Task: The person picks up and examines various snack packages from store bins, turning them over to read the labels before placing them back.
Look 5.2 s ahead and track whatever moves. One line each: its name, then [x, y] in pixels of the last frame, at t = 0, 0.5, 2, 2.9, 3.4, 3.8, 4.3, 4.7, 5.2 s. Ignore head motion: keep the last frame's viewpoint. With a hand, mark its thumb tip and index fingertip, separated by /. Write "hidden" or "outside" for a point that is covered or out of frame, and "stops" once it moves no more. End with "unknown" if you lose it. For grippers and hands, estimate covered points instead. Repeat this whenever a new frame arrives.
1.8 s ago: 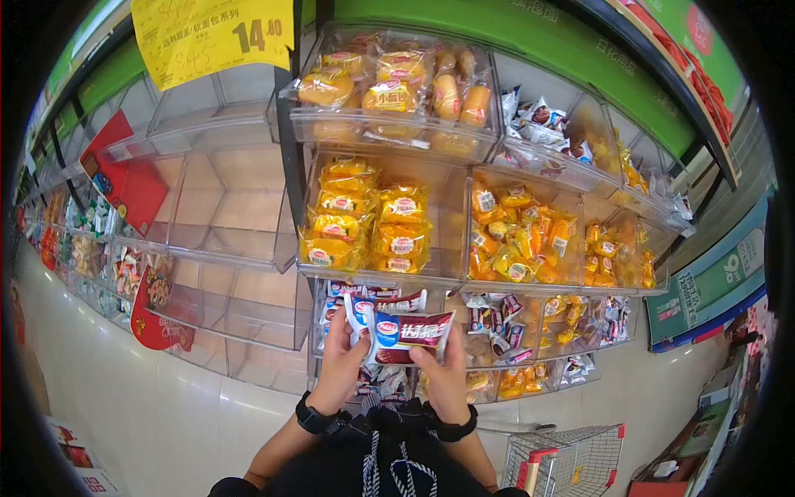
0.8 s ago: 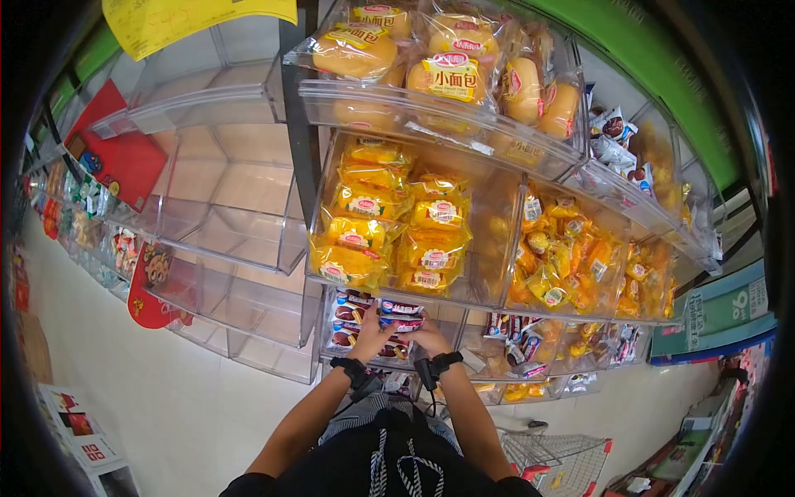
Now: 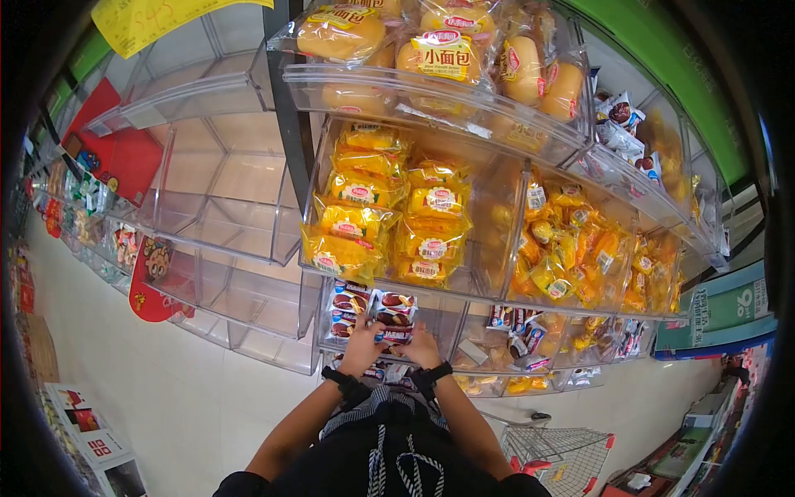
chocolate pie packet: hidden hidden hidden [457, 391] [388, 358] [381, 380] [362, 368] [370, 370] [353, 366]
chocolate pie packet: hidden hidden hidden [480, 437] [454, 399] [442, 378] [460, 370] [473, 372] [400, 378]
left hand: [383, 345]/[382, 325] [369, 348]/[367, 326] [352, 382]/[358, 376] [436, 397]/[446, 370] [370, 372]/[372, 337] [385, 402]/[389, 371] [363, 391]/[361, 363] [370, 392]/[367, 367] [374, 395]/[362, 358]
right hand: [391, 348]/[414, 328] [484, 327]/[490, 328] [454, 313]/[458, 315] [512, 438]/[474, 378] [470, 412]/[472, 360] [449, 387]/[481, 345] [478, 400]/[509, 370] [486, 405]/[504, 377] [408, 399]/[417, 374]

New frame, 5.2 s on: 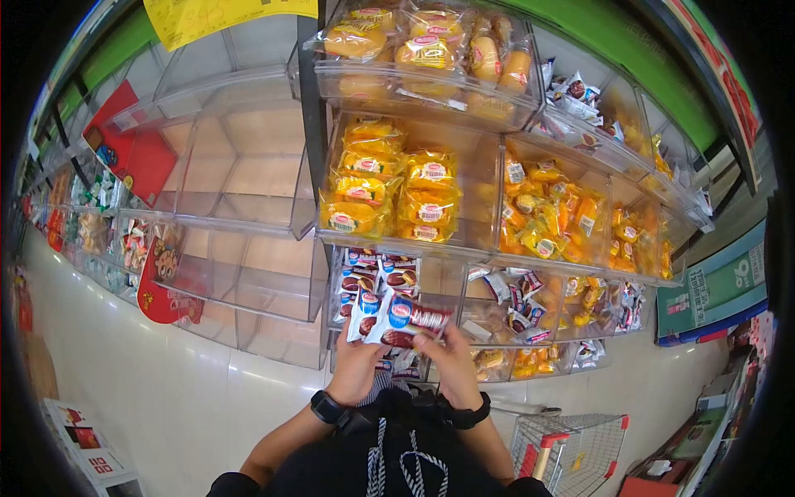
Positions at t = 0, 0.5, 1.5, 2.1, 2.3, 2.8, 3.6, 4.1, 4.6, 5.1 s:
chocolate pie packet: [411, 323] [391, 322] hidden [394, 275] [393, 267] [395, 270] [399, 273] hidden hidden hidden
chocolate pie packet: hidden hidden hidden hidden hidden hidden hidden hidden [487, 299] [443, 334]
left hand: [387, 342]/[375, 309] [374, 347]/[367, 327] [325, 346]/[330, 340] [324, 355]/[329, 348] [319, 359]/[323, 351] [311, 365]/[317, 359] [337, 354]/[342, 351] [355, 340]/[359, 340] [420, 332]/[419, 324] [429, 322]/[429, 318]
right hand: [420, 338]/[426, 318] [391, 326]/[386, 315] [374, 253]/[383, 244] [362, 298]/[373, 298] [355, 278]/[374, 265] [348, 278]/[365, 249] [426, 298]/[430, 294] [494, 287]/[497, 284] [498, 295]/[487, 295] [490, 282]/[487, 284]

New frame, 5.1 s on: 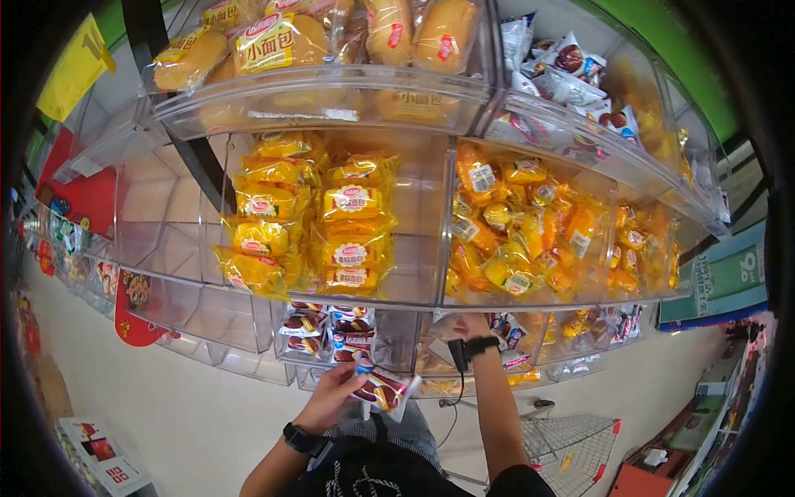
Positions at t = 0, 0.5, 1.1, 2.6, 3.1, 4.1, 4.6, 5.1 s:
chocolate pie packet: [381, 389] [331, 365] [292, 408] [282, 394] [260, 380] [274, 350] hidden hidden
chocolate pie packet: [447, 328] [461, 331] [325, 420] [322, 400] [328, 345] [303, 331] [337, 302] hidden
left hand: [363, 378]/[367, 369] [306, 370]/[310, 352] [305, 421]/[303, 388] [280, 399]/[281, 379] [252, 386]/[253, 375] [266, 356]/[272, 345] [263, 378]/[271, 373] [310, 375]/[317, 371]
right hand: [459, 302]/[456, 302] [463, 322]/[468, 317] [345, 467]/[348, 456] [337, 419]/[346, 388] [337, 326]/[331, 327] [308, 328]/[310, 320] [329, 301]/[337, 299] [496, 305]/[515, 295]

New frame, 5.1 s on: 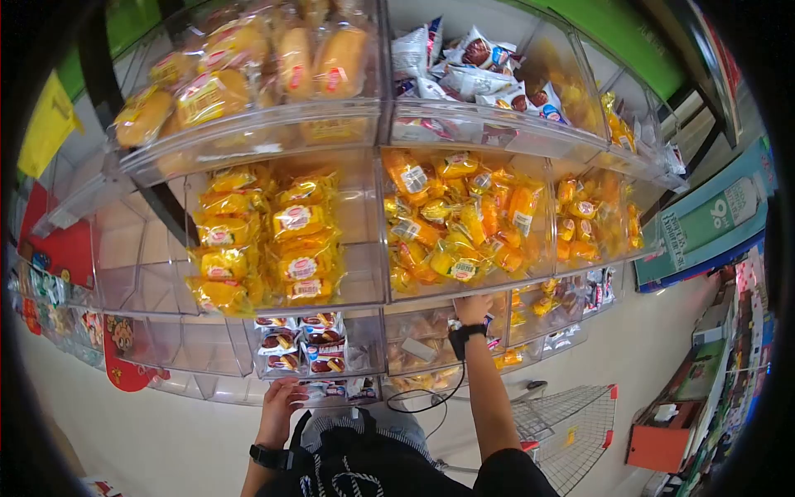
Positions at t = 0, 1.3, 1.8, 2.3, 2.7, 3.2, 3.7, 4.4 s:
chocolate pie packet: hidden [374, 379] [275, 391] [250, 398] [234, 415] [240, 411] [186, 382] [206, 416]
chocolate pie packet: hidden [390, 373] [333, 384] [289, 413] [322, 428] [319, 431] [326, 389] [301, 360]
left hand: [289, 385]/[295, 382] [382, 420]/[374, 364] [269, 420]/[272, 364] [263, 431]/[244, 382] [230, 427]/[212, 387] [218, 406]/[221, 378] [171, 388]/[172, 376] [196, 419]/[196, 410]
right hand: [457, 295]/[473, 283] [370, 381]/[385, 358] [341, 424]/[318, 421] [309, 448]/[276, 449] [337, 460]/[312, 462] [340, 461]/[312, 464] [348, 408]/[328, 409] [288, 377]/[285, 380]

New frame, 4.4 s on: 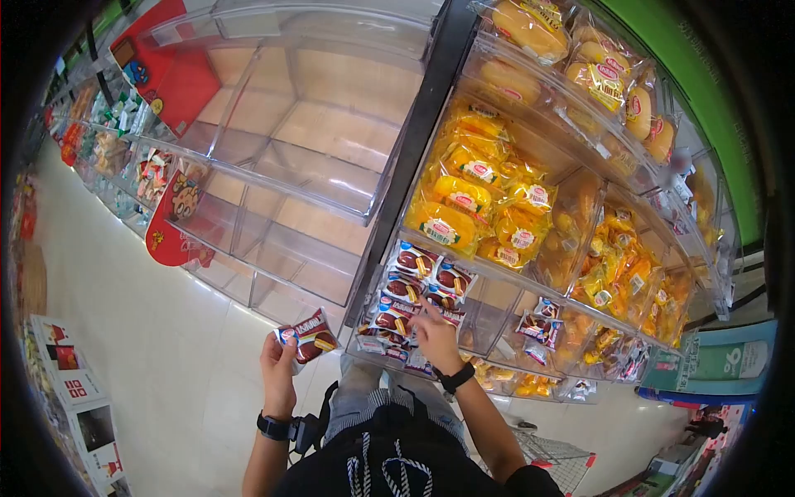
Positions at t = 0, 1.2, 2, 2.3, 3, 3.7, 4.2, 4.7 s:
chocolate pie packet: [307, 339] [400, 331] [410, 301] [409, 304] [406, 282] [425, 292] [417, 284] [417, 284]
chocolate pie packet: [453, 280] [453, 280] [453, 280] [453, 280] [453, 280] [453, 280] [448, 279] [475, 307]
left hand: [292, 339]/[292, 328] [398, 319]/[400, 312] [401, 296]/[395, 286] [394, 297]/[391, 287] [408, 321]/[414, 298] [412, 312]/[421, 281] [400, 351]/[407, 319] [464, 344]/[473, 311]
right hand: [419, 328]/[414, 330] [411, 286]/[421, 289] [416, 256]/[429, 248] [435, 283]/[434, 283] [416, 293]/[424, 294] [466, 307]/[481, 302] [448, 274]/[454, 269] [467, 322]/[470, 306]

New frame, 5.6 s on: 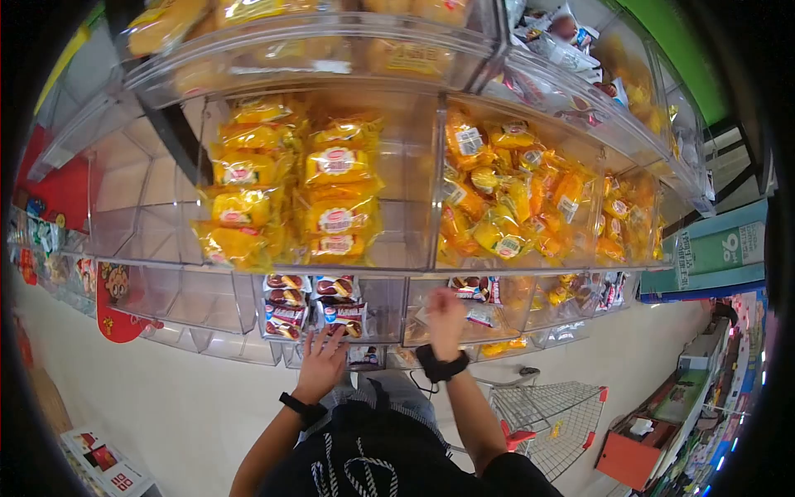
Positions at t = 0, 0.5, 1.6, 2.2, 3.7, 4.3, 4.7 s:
chocolate pie packet: [342, 319] [342, 319] [342, 319] [342, 319] [342, 319] [357, 321] [363, 280]
chocolate pie packet: hidden hidden [400, 313] [314, 360] [246, 373] [260, 372] [257, 374]
chocolate pie packet: hidden hidden [429, 317] [374, 358] [373, 276] [365, 268] hidden
left hand: [343, 360]/[346, 346] [331, 370]/[339, 356] [398, 335]/[390, 305] [308, 370]/[306, 344] [243, 379]/[236, 370] [257, 380]/[251, 368] [256, 382]/[249, 371]
right hand: [432, 296]/[433, 293] [447, 294]/[468, 274] [422, 323]/[424, 313] [379, 353]/[382, 335] [371, 262]/[372, 256] [352, 335]/[365, 305] [358, 275]/[391, 282]

